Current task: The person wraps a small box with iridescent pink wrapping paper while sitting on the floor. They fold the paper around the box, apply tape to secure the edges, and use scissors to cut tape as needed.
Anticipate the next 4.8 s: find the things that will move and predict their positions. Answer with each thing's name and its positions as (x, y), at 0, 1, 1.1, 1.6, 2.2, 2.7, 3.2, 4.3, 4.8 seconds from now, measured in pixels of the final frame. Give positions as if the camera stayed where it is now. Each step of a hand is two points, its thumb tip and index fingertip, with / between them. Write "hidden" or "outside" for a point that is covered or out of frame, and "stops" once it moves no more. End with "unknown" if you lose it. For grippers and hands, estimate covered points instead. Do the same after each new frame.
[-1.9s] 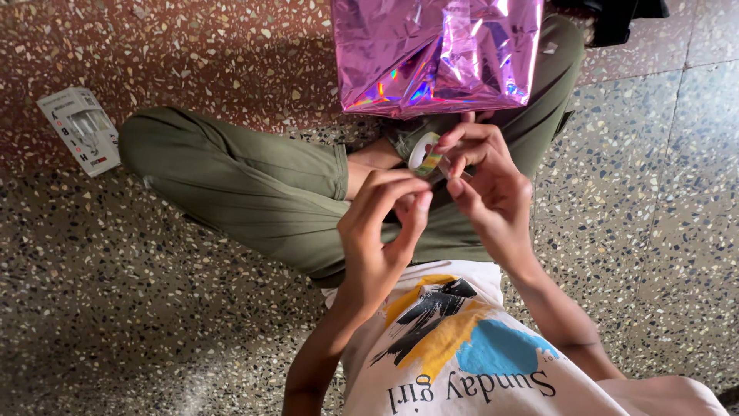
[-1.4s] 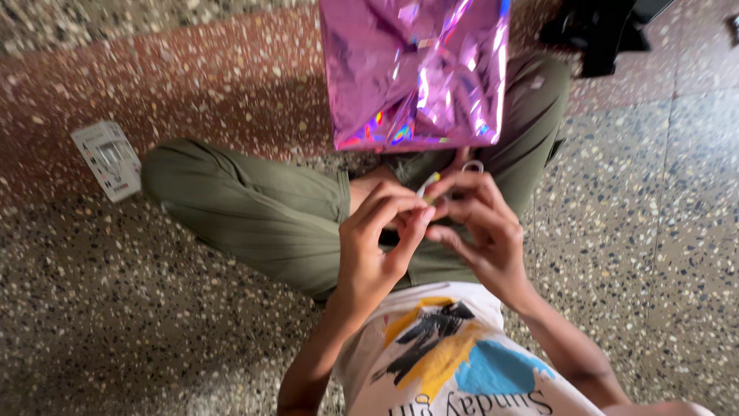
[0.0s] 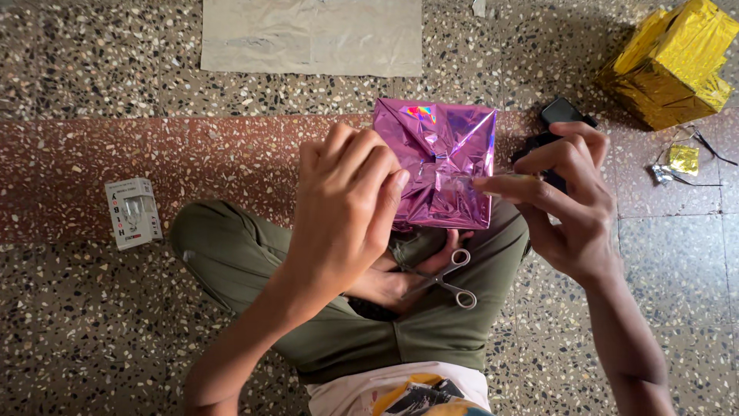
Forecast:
box wrapped in iridescent pink paper: (436, 162) (436, 162) (436, 162) (436, 162) (436, 162) (429, 170) (473, 178) stops
roll of clear tape with green core: (522, 180) (504, 200) (504, 200) (524, 186) (524, 186) (524, 186) (524, 186) (551, 183) (549, 183)
grey-handled scissors: (442, 278) (442, 278) (442, 278) (442, 278) (445, 270) (452, 264) (446, 283) (533, 288) (544, 265)
left hand: (403, 177)/(390, 179) (427, 251)/(416, 193) (427, 250)/(418, 201) (418, 197)/(426, 182) (466, 137)/(474, 91) (376, 239)/(361, 104) (407, 204)/(380, 107) (556, 190)/(529, 175) (553, 195)/(527, 184)
right hand: (507, 191)/(486, 182) (505, 219)/(471, 203) (504, 216)/(468, 200) (566, 216)/(604, 156) (462, 290)/(472, 272) (483, 279)/(484, 245) (470, 291)/(465, 239) (536, 328)/(538, 301) (552, 309)/(568, 278)

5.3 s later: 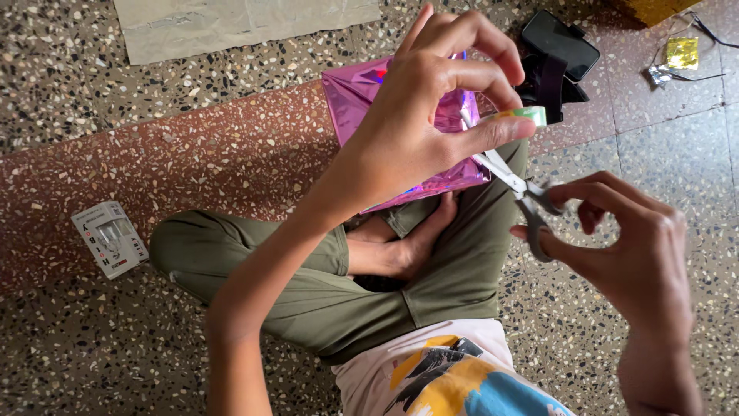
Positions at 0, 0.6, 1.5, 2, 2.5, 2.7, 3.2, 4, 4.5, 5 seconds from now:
box wrapped in iridescent pink paper: (416, 133) (416, 133) (416, 133) (416, 133) (416, 133) (416, 133) (327, 143) (342, 7) (290, 26) (426, 117)
roll of clear tape with green core: (517, 118) (528, 110) (281, 176) (261, 183) stops
grey-handled scissors: (520, 188) (511, 177) (529, 200) (507, 225) stops
left hand: (530, 133)/(501, 119) (533, 130)/(519, 112) (288, 161)/(282, 156) (252, 116)/(251, 110) (246, 97)/(249, 88) (244, 97)/(246, 89) (257, 97)/(260, 92) (252, 179)/(264, 114) (369, 156)/(243, 127) (375, 201)/(302, 109)
right hand: (526, 230)/(546, 198) (532, 214)/(544, 188) (529, 188)/(530, 175) (254, 183)/(146, 31) (212, 169)/(90, 36) (161, 76)/outside (361, 213)/(244, 71) outside (435, 176)/(436, 111) (493, 164)/(500, 122)

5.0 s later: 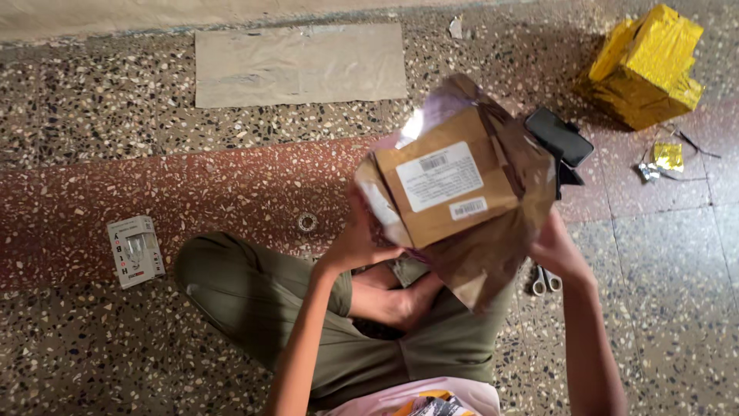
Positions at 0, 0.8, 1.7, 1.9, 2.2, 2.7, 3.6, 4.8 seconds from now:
box wrapped in iridescent pink paper: (456, 185) (460, 174) (455, 181) (450, 180) (444, 180) (440, 177) (442, 175) (443, 171)
left hand: (407, 250)/(356, 167) (418, 227)/(367, 136) (419, 205)/(359, 127) (420, 274)/(349, 148) (434, 236)/(360, 145) (420, 258)/(422, 195) (433, 261)/(416, 232) (444, 205)/(457, 196)
right hand: (512, 232)/(516, 197) (480, 246)/(490, 227) (473, 260)/(485, 229) (480, 268)/(491, 247) (495, 257)/(486, 249) (468, 225)/(475, 210) (443, 180)/(421, 160) (518, 183)/(508, 176)

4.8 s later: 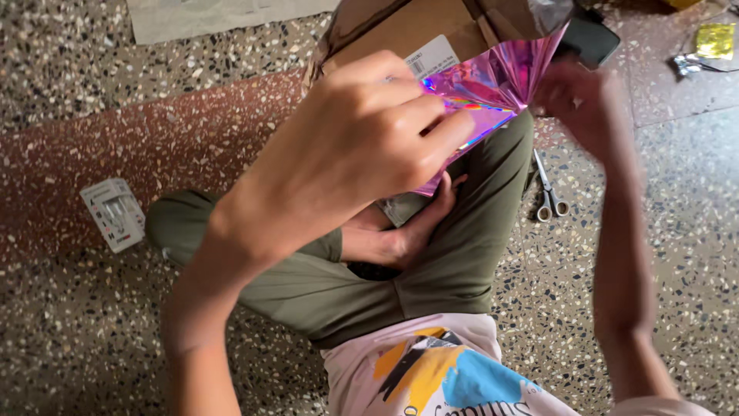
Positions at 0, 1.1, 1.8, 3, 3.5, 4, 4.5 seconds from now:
box wrapped in iridescent pink paper: (445, 75) (451, 79) (429, 69) (415, 83) (400, 75) (425, 78) (424, 72)
left hand: (436, 132)/(455, 119) (411, 112)/(428, 93) (395, 99)/(409, 62) (418, 152)/(346, 105) (415, 141)/(344, 99) (410, 149)/(304, 87) (413, 145)/(322, 145)
right hand: (545, 83)/(533, 74) (485, 169)/(592, 91) (431, 185)/(419, 145) (427, 147)/(442, 90) (389, 154)/(390, 132) (413, 209)/(418, 191) (369, 145)/(402, 98)

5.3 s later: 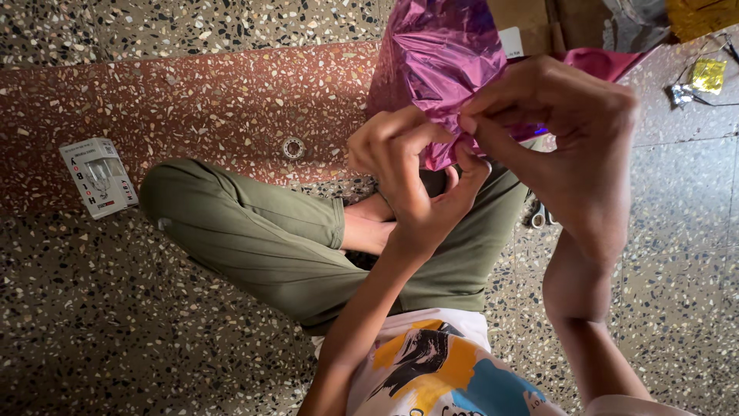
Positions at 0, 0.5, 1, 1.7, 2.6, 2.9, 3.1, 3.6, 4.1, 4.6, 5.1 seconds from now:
box wrapped in iridescent pink paper: (491, 64) (494, 73) (498, 69) (507, 61) (489, 73) (488, 75) (483, 79) (504, 82) (509, 84) (478, 83) (480, 89)
left hand: (463, 147)/(442, 126) (463, 148)/(456, 125) (459, 154)/(461, 121) (458, 148)/(479, 95) (443, 153)/(467, 94) (447, 159)/(474, 92) (451, 158)/(476, 85) (451, 159)/(469, 90) (448, 162)/(479, 93) (433, 159)/(476, 84) (440, 161)/(480, 90)
right hand: (471, 118)/(480, 93) (496, 110)/(492, 91) (498, 110)/(489, 85) (590, 135)/(609, 117) (540, 105)/(550, 103) (525, 98)/(535, 90) (547, 88)/(556, 78) (535, 144)/(577, 122) (550, 90)/(645, 51) (536, 96)/(572, 68) (528, 97)/(537, 87)

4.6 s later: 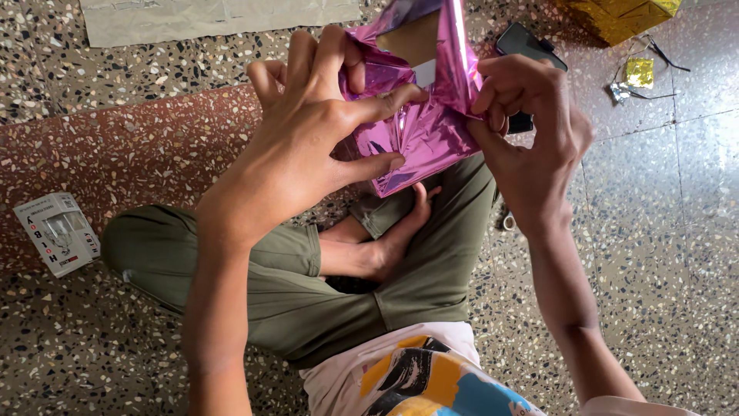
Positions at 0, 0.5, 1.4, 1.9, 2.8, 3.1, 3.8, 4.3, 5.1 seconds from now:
box wrapped in iridescent pink paper: (416, 95) (417, 100) (426, 100) (430, 101) (422, 106) (421, 105) (412, 108) (402, 113) (388, 113)
left hand: (387, 171)/(414, 96) (394, 172)/(418, 101) (400, 169)/(414, 102) (401, 169)/(415, 99) (399, 168)/(416, 99) (401, 171)/(413, 105) (400, 170)/(413, 100) (402, 183)/(413, 116) (385, 194)/(396, 116)
right hand: (472, 101)/(495, 73) (463, 103)/(466, 93) (495, 101)/(511, 91) (485, 95)/(499, 77) (443, 97)/(456, 93) (417, 113)/(438, 101) (421, 155)/(417, 119) (412, 199)/(410, 136) (433, 207)/(462, 142)

